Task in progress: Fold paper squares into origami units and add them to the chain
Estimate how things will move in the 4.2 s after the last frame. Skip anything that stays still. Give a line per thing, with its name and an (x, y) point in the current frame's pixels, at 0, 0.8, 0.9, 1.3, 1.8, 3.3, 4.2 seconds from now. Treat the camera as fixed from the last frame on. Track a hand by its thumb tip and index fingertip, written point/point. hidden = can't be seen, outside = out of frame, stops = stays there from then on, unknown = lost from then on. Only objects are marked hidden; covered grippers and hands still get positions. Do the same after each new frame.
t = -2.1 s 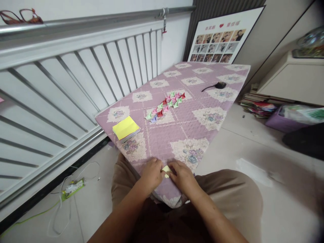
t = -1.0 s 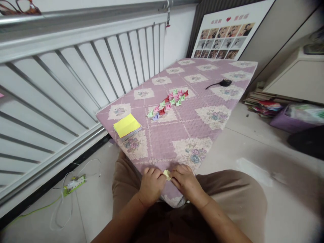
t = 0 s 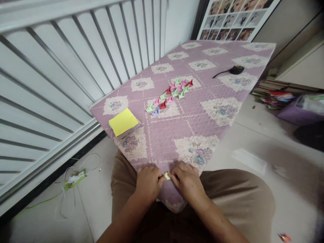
small pale yellow origami unit: (167, 176) (168, 178) (168, 179) (169, 181) (171, 173) (164, 172) (170, 168)
left hand: (163, 177)/(160, 179) (165, 182)/(160, 180) (164, 182)/(162, 180) (165, 178)/(165, 179) (158, 172)/(160, 173) (160, 174)/(164, 174) (159, 170)/(164, 173)
right hand: (169, 173)/(174, 176) (172, 174)/(172, 174) (172, 176)/(172, 177) (171, 176)/(172, 180) (180, 174)/(179, 175) (169, 170)/(168, 170) (188, 147)/(186, 143)

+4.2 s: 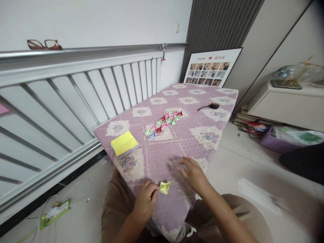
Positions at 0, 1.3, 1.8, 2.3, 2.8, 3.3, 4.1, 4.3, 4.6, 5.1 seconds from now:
small pale yellow origami unit: (165, 188) (172, 128) stops
bright yellow paper square: (124, 143) (124, 143) (124, 143) (124, 143) (124, 143) (126, 141) (139, 142) (161, 172) (164, 181) (167, 184)
left hand: (155, 190)/(159, 193) (169, 128)/(170, 129) (169, 128)/(170, 129) (170, 141)/(173, 140) (132, 148)/(133, 142) (128, 151)/(127, 145) (131, 155)/(135, 151) (154, 182)/(161, 179) (158, 193)/(165, 191) (151, 193)/(154, 183)
right hand: (179, 167)/(178, 163) (189, 149)/(189, 144) (189, 149)/(189, 144) (189, 148)/(189, 144) (188, 146)/(188, 143) (187, 146)/(188, 143) (187, 146)/(188, 143) (187, 148)/(187, 143) (187, 175)/(182, 170) (178, 191)/(177, 187)

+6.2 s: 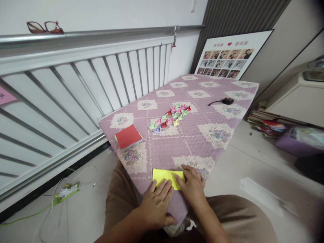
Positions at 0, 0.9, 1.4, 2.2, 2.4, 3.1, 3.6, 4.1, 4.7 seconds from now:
right hand: (178, 174)/(180, 173) (163, 172)/(166, 172) (164, 171)/(165, 172) (163, 171)/(166, 172) (163, 171)/(166, 172) (163, 172)/(165, 172) (163, 172)/(165, 171) (163, 172)/(165, 172) (175, 171)/(175, 170)

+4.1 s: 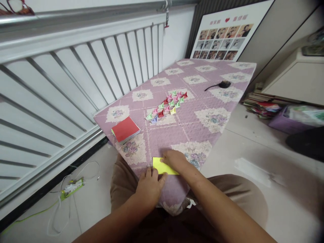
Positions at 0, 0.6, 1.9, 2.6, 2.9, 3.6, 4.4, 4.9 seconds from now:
left hand: (161, 184)/(165, 173) (160, 182)/(168, 173) (150, 184)/(155, 175) (168, 173)/(169, 172) (164, 171)/(171, 163) (164, 172)/(165, 157) (155, 176)/(159, 160) (154, 173)/(160, 170)
right hand: (163, 160)/(165, 159) (174, 157)/(174, 157) (181, 181)/(176, 175) (185, 181)/(180, 175) (184, 178)/(180, 176) (181, 172)/(183, 160) (167, 173)/(165, 169) (167, 174)/(165, 172)

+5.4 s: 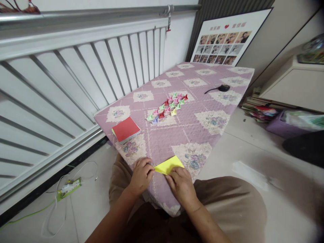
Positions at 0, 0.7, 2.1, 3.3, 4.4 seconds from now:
bright yellow paper square: (169, 166) (168, 166) (171, 167) (166, 173) (168, 172)
left hand: (152, 170)/(154, 171) (153, 167)/(153, 169) (162, 174)/(162, 169) (158, 161)/(161, 162) (168, 188)/(167, 177)
right hand: (168, 175)/(168, 177) (169, 170)/(173, 177) (168, 176)/(170, 173) (172, 171)/(169, 174) (176, 170)/(173, 172)

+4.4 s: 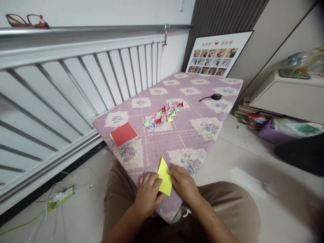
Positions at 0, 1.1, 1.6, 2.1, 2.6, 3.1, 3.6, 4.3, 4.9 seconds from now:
bright yellow paper square: (165, 177) (163, 172) (162, 172) (162, 172) (162, 172) (162, 171) (162, 170) (164, 171) (169, 170)
left hand: (164, 193)/(163, 181) (154, 181)/(154, 185) (155, 182)/(153, 186) (155, 183)/(154, 187) (156, 185)/(163, 179) (161, 205)/(162, 182) (164, 207)/(164, 181) (162, 206)/(164, 180) (150, 183)/(146, 170)
right hand: (172, 175)/(169, 176) (167, 174)/(170, 177) (166, 173)/(171, 177) (165, 174)/(171, 176) (166, 174)/(170, 176) (167, 172)/(169, 174) (165, 179)/(164, 178) (169, 176)/(170, 172) (174, 175)/(174, 170)

